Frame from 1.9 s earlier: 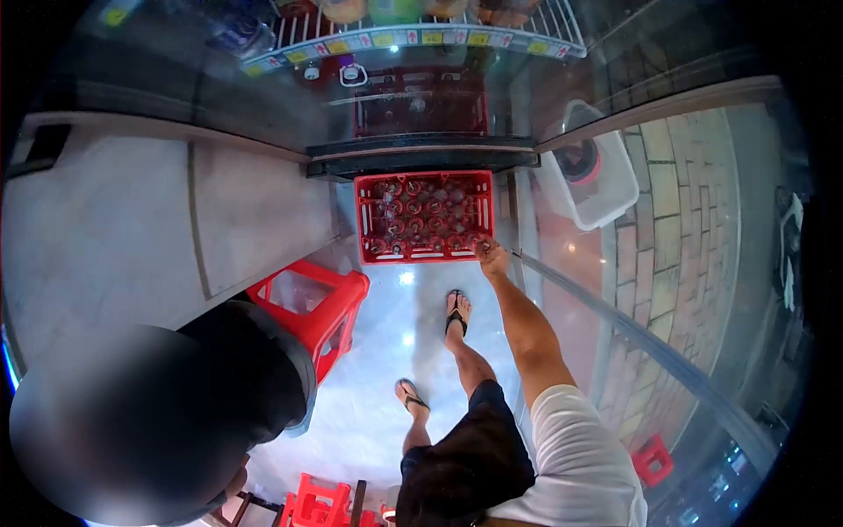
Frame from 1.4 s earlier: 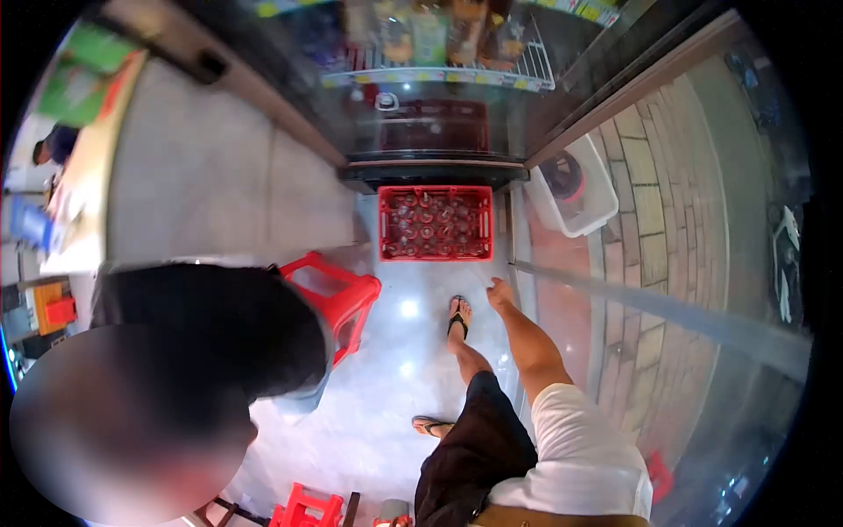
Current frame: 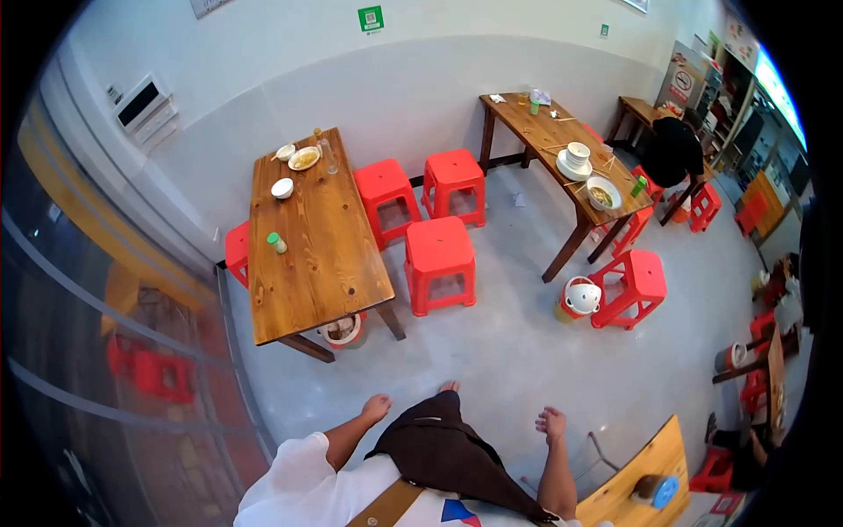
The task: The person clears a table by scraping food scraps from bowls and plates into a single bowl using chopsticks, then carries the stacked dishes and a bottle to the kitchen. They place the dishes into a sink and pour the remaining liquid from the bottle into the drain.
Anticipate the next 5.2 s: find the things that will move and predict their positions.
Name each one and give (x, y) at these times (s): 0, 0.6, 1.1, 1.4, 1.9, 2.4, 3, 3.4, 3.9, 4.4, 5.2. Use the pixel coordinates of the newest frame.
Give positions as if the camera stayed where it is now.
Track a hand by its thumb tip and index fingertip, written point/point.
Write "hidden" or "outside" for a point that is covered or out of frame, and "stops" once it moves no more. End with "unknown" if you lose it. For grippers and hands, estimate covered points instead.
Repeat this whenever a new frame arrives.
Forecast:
left hand: (393, 400)/(390, 401) (457, 262)/(455, 265) (458, 288)/(456, 295) (472, 245)/(465, 249) (471, 267)/(464, 273) (417, 212)/(414, 218) (525, 230)/(530, 229) (485, 199)/(488, 210) (527, 204)/(529, 210) (542, 224)/(542, 233) (590, 270)/(587, 274)
right hand: (543, 413)/(543, 407) (580, 358)/(578, 360) (555, 218)/(552, 219) (524, 188)/(519, 190) (509, 169)/(505, 172) (435, 149)/(431, 153) (391, 175)/(386, 183) (399, 192)/(398, 200) (451, 201)/(451, 210) (528, 224)/(532, 237) (584, 320)/(585, 335)

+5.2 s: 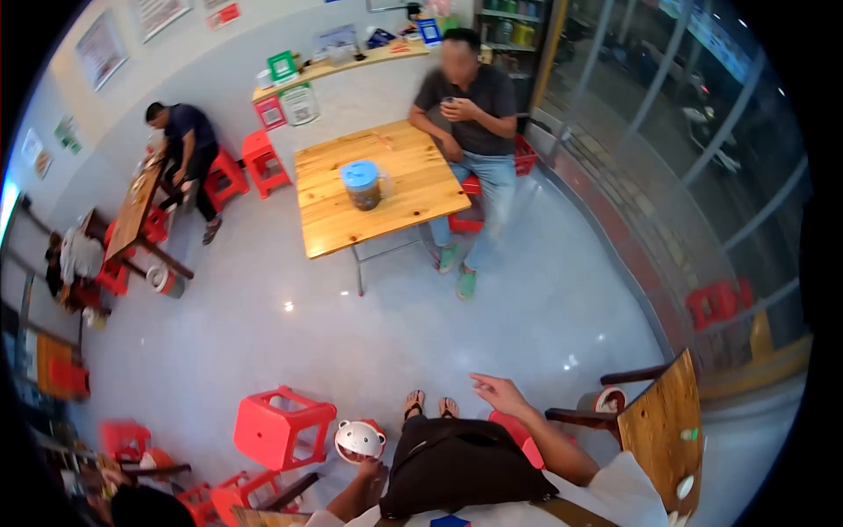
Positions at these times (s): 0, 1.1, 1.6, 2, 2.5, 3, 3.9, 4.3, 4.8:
glass liquor bottle with gold cap and label: (653, 526) (653, 526) outside (663, 488) (669, 470) (665, 483) (665, 424) (600, 367) (569, 396)
clear plastic cup: hidden hidden (666, 515) (666, 515) (669, 518) (668, 521) (705, 459) (656, 360) (604, 372)
left hand: (378, 463)/(382, 459) (563, 517)/(562, 512) outside/(678, 526) (682, 500)/(686, 495) (692, 475)/(694, 471) (683, 495)/(686, 490) (695, 425)/(692, 418) (632, 362)/(627, 354) (591, 382)/(586, 376)
right hand: (478, 391)/(474, 376) outside outside (670, 519)/(680, 521) (671, 526)/(679, 526) outside (707, 466)/(719, 453) (664, 361)/(668, 346) (612, 372)/(608, 366)

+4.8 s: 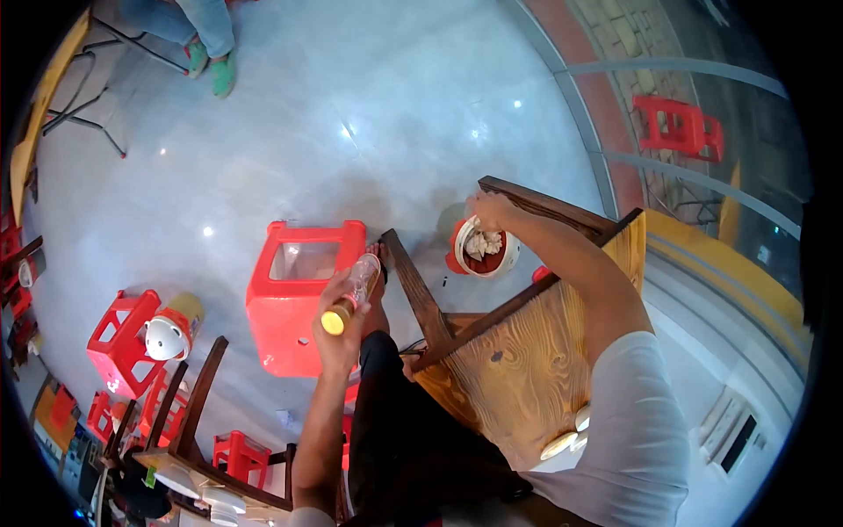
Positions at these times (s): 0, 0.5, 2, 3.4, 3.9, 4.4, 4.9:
glass liquor bottle with gold cap and label: (353, 292) (460, 244) hidden hidden hidden hidden hidden
pair of wooden chopsticks: hidden hidden (583, 442) (591, 438) (542, 392) (426, 202) (488, 239)
small empty white bowl: (589, 420) (589, 420) (589, 420) (550, 418) stops
left hand: (365, 306)/(351, 289) (463, 250)/(457, 239) (554, 438)/(559, 424) (538, 419)/(540, 405) (551, 429)/(557, 421) (434, 205)/(436, 201) (492, 241)/(494, 237)
right hand: (482, 221)/(476, 203) (475, 190)/(464, 168) (576, 459)/(577, 457) (596, 453)/(593, 448) (545, 439)/(529, 431) (585, 282)/(591, 258) (575, 279)/(577, 256)

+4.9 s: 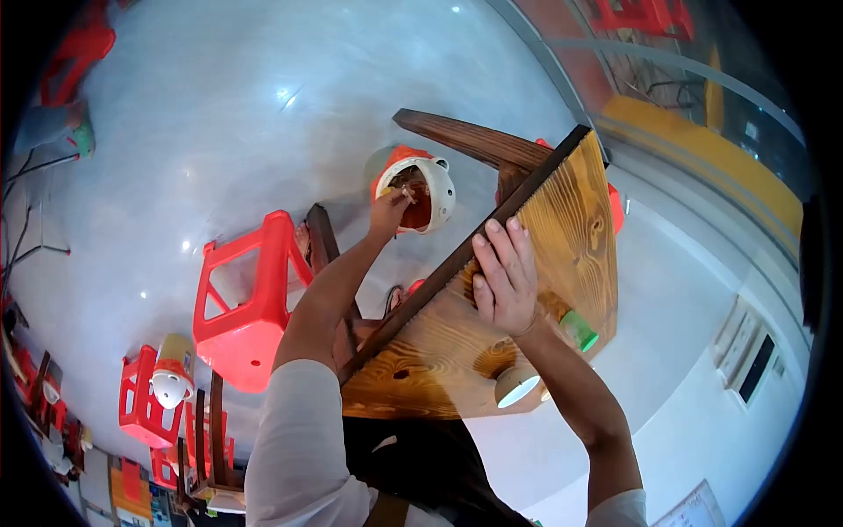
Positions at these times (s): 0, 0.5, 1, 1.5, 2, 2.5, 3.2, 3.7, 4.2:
small white bowl with food scraps: (585, 376) (585, 376) (585, 376) (585, 376) (591, 368) (522, 402) (521, 403) (524, 403) (512, 387)
left hand: (408, 199)/(410, 192) (292, 246)/(290, 235) (425, 441)/(416, 417) (510, 401)/(503, 380) (502, 398)/(500, 378) (512, 437)/(494, 411) (512, 418)/(510, 400) (513, 423)/(507, 403) (506, 404)/(500, 383)
right hand: (484, 273)/(480, 239) (490, 289)/(495, 260) (587, 448)/(606, 446) (568, 385)/(564, 381) (591, 376)/(586, 374) (532, 398)/(532, 390) (551, 394)/(546, 393) (566, 373)/(564, 370) (549, 400)/(545, 398)

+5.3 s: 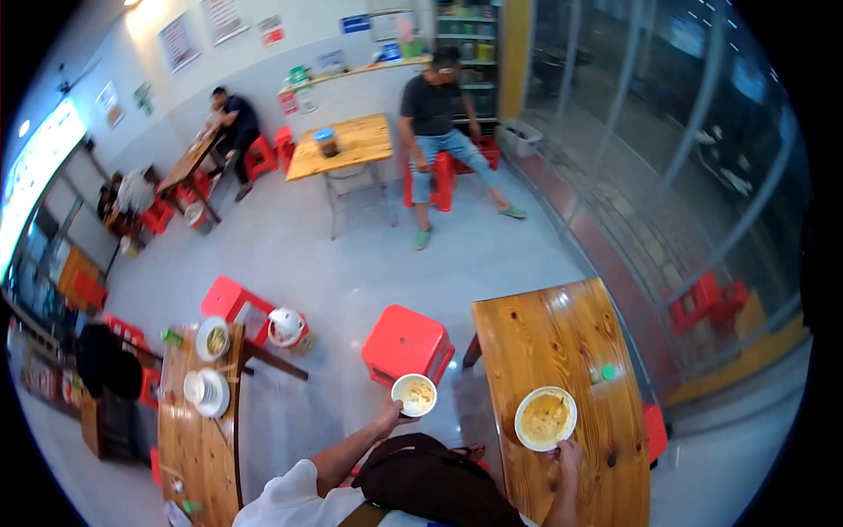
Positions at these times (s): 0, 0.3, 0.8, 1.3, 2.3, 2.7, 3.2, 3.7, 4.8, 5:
small white bowl with food scraps: (414, 395) (327, 422) (244, 448) (177, 444) (179, 396) (180, 397) (181, 396) (160, 408) (164, 418) (164, 418)
shallow white dish with orange sauce: (545, 418) (463, 396) (283, 389) (229, 368) (173, 340) (189, 354) (180, 353) (180, 353) (196, 354) (192, 353)
stack of small white bowls: (198, 389) (198, 389) (198, 389) (198, 389) (198, 389) (198, 389) (192, 399) (169, 411) (167, 419) (167, 419)
left hand: (403, 407)/(406, 391) (317, 435)/(315, 419) (242, 462)/(237, 451) (179, 451)/(176, 445) (174, 406)/(174, 399) (165, 413)/(180, 416) (167, 404)/(179, 395) (152, 416)/(159, 406) (169, 473)/(180, 476) (196, 476)/(204, 479)
right hand: (560, 443)/(555, 440) (486, 417)/(482, 417) (300, 388)/(302, 391) (235, 353)/(238, 357) (175, 325)/(179, 328) (188, 335)/(192, 338) (175, 370)/(183, 379) (157, 388)/(159, 400) (194, 338)/(200, 338) (189, 333)/(194, 332)

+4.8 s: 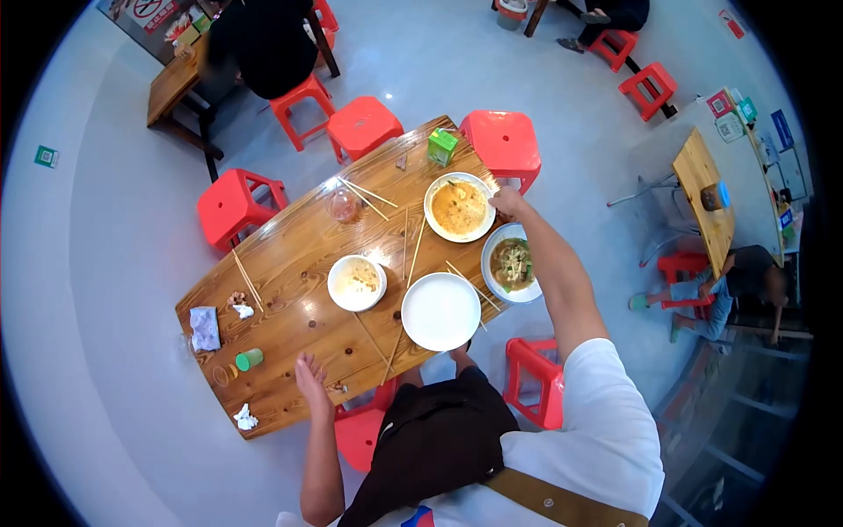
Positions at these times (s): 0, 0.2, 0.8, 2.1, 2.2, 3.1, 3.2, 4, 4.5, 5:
small white bowl with food scraps: (356, 281) (356, 281) (356, 281) (356, 281) (356, 281) (358, 284) (364, 301) (435, 314) (424, 313) (434, 308)
shallow white dish with orange sauce: (460, 207) (458, 201) (449, 317) (444, 313) stops
stack of small white bowls: (360, 286) (360, 286) (360, 286) (360, 286) (360, 286) (360, 287) (366, 304) (437, 316) stops
pair of wooden chopsticks: (393, 354) (393, 354) (393, 354) (393, 347) (399, 337) hidden hidden hidden hidden hidden
left hand: (298, 363)/(302, 354) (333, 377)/(334, 373) (383, 356)/(373, 357) (392, 372)/(399, 365) (381, 363)/(388, 361) (325, 278)/(341, 270) (332, 291)/(355, 279) (408, 300)/(423, 297) (404, 306)/(409, 304) (402, 298)/(416, 301)
right hand: (489, 204)/(495, 212) (492, 194)/(495, 195) (484, 319)/(486, 327) (384, 359)/(374, 364) (390, 341)/(379, 347) (368, 264)/(357, 266) (382, 276)/(373, 280) (472, 295)/(463, 302) (496, 323)/(494, 325) (475, 319)/(473, 322)

